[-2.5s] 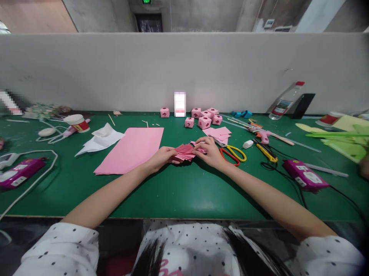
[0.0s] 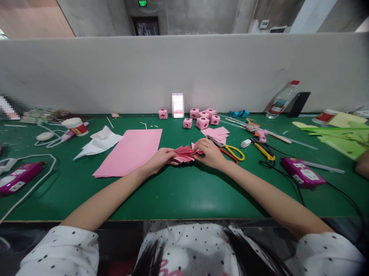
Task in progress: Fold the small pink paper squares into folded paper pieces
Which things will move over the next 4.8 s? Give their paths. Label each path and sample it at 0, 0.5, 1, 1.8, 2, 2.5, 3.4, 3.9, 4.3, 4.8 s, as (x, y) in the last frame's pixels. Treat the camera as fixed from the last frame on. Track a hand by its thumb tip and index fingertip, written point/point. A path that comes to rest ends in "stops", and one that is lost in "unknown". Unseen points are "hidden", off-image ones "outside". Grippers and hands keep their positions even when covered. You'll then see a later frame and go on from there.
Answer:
folded pink paper triangle: hidden hidden hidden (200, 136) (195, 142) hidden hidden hidden hidden hidden
folded pink paper triangle: hidden hidden hidden hidden hidden hidden hidden (202, 146) (201, 143) (188, 152)
right hand: (192, 154)/(193, 153) (191, 154)/(192, 152) (197, 144)/(196, 144) (206, 138)/(204, 139) (201, 145)/(200, 145) (193, 153)/(195, 153) (198, 151)/(199, 144) (203, 150)/(201, 146) (205, 143)/(205, 145) (193, 153)/(196, 153)

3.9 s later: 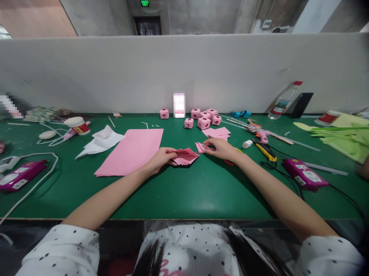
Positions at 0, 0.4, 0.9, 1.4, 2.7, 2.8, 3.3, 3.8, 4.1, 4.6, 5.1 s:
stack of folded pink paper triangles: (185, 156) (184, 155) (184, 154) (184, 154) (183, 153) (183, 153) (184, 150) (182, 148) (184, 146) (188, 148) (187, 148)
folded pink paper triangle: (204, 146) (203, 143) (190, 152) hidden hidden hidden hidden hidden hidden hidden hidden
folded pink paper triangle: hidden (203, 151) hidden hidden (195, 147) (190, 151) hidden hidden hidden hidden hidden
left hand: (180, 156)/(184, 154) (180, 155)/(184, 157) (180, 155)/(184, 156) (183, 155)/(185, 155) (179, 155)/(183, 154) (179, 155)/(183, 154) (178, 144)/(184, 152) stops
right hand: (204, 150)/(202, 147) (207, 144)/(207, 145) (194, 153)/(197, 154) (192, 153)/(196, 154) (197, 148)/(196, 147) (194, 151)/(193, 150) (193, 151)/(188, 145) (181, 153)/(186, 136) (176, 146)/(186, 131) (179, 147)/(184, 137) (182, 146)/(184, 137)

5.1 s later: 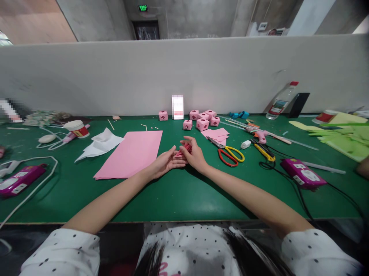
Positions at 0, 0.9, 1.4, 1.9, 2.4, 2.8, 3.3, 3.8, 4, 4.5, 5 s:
stack of folded pink paper triangles: (186, 150) (181, 147) (181, 150) (178, 151) (180, 150) (180, 146) (175, 151) (178, 153) (177, 153) (177, 158) (176, 158)
left hand: (176, 147)/(184, 154) (177, 149)/(178, 148) (177, 155)/(178, 146) (176, 157)/(179, 146) (176, 157)/(181, 148) (178, 148)/(176, 143) (174, 145)/(179, 147) (177, 148)/(182, 148) stops
right hand: (180, 147)/(183, 138) (187, 150)/(181, 143) (188, 157)/(188, 138) (183, 158)/(182, 137) (183, 158)/(183, 141) (181, 149)/(182, 147) (175, 155)/(174, 143) (174, 157)/(173, 148) (174, 157)/(174, 148) (175, 156)/(174, 151) (175, 154)/(174, 150)

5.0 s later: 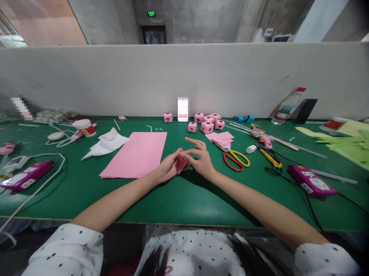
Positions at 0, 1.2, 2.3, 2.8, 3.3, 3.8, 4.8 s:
stack of folded pink paper triangles: (182, 160) (177, 162) (182, 154) (182, 153) (182, 152) (183, 151) (185, 156)
right hand: (181, 156)/(180, 152) (177, 166)/(175, 152) (185, 156)/(185, 147) (186, 153)/(186, 152) (189, 152)/(189, 149) (189, 151)/(186, 150) (185, 153)/(190, 160)

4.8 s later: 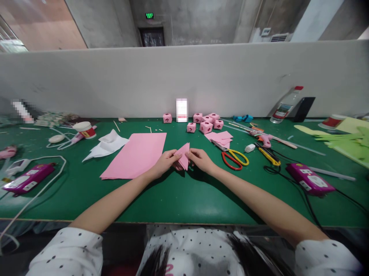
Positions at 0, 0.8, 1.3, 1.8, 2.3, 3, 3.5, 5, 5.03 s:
stack of folded pink paper triangles: (183, 156) (181, 167) (178, 161) (176, 155) (177, 154) (181, 149) (183, 153) (188, 156) (188, 156)
left hand: (184, 155)/(183, 159) (183, 154)/(177, 160) (180, 150)/(173, 155) (181, 151)/(177, 155) (180, 150)/(179, 152) (178, 146)/(180, 151) (185, 157)/(183, 153) (188, 165)/(186, 161) (189, 164)/(187, 160)
right hand: (184, 153)/(189, 160) (179, 160)/(188, 169) (180, 158)/(187, 167) (182, 155)/(189, 166) (184, 154)/(191, 163) (183, 154)/(185, 156) (187, 148)/(186, 158) (183, 153)/(183, 158) (184, 152)/(184, 157)

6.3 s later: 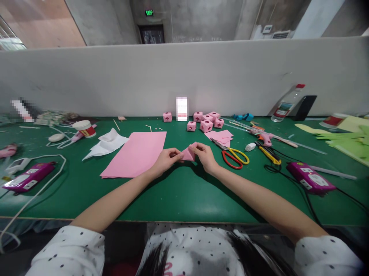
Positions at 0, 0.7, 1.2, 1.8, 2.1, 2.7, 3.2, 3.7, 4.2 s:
left hand: (187, 155)/(184, 157) (188, 158)/(181, 167) (186, 156)/(181, 162) (187, 156)/(184, 152) (180, 149)/(179, 153) (181, 151)/(181, 151) (179, 148)/(178, 146) (177, 148)/(174, 143) (183, 157)/(179, 140)
right hand: (189, 146)/(191, 152) (193, 143)/(188, 151) (196, 140)/(191, 149) (195, 140)/(193, 151) (185, 151)/(186, 150) (185, 152)/(188, 153) (187, 150)/(190, 156) (192, 146)/(194, 151) (193, 152)/(195, 149)

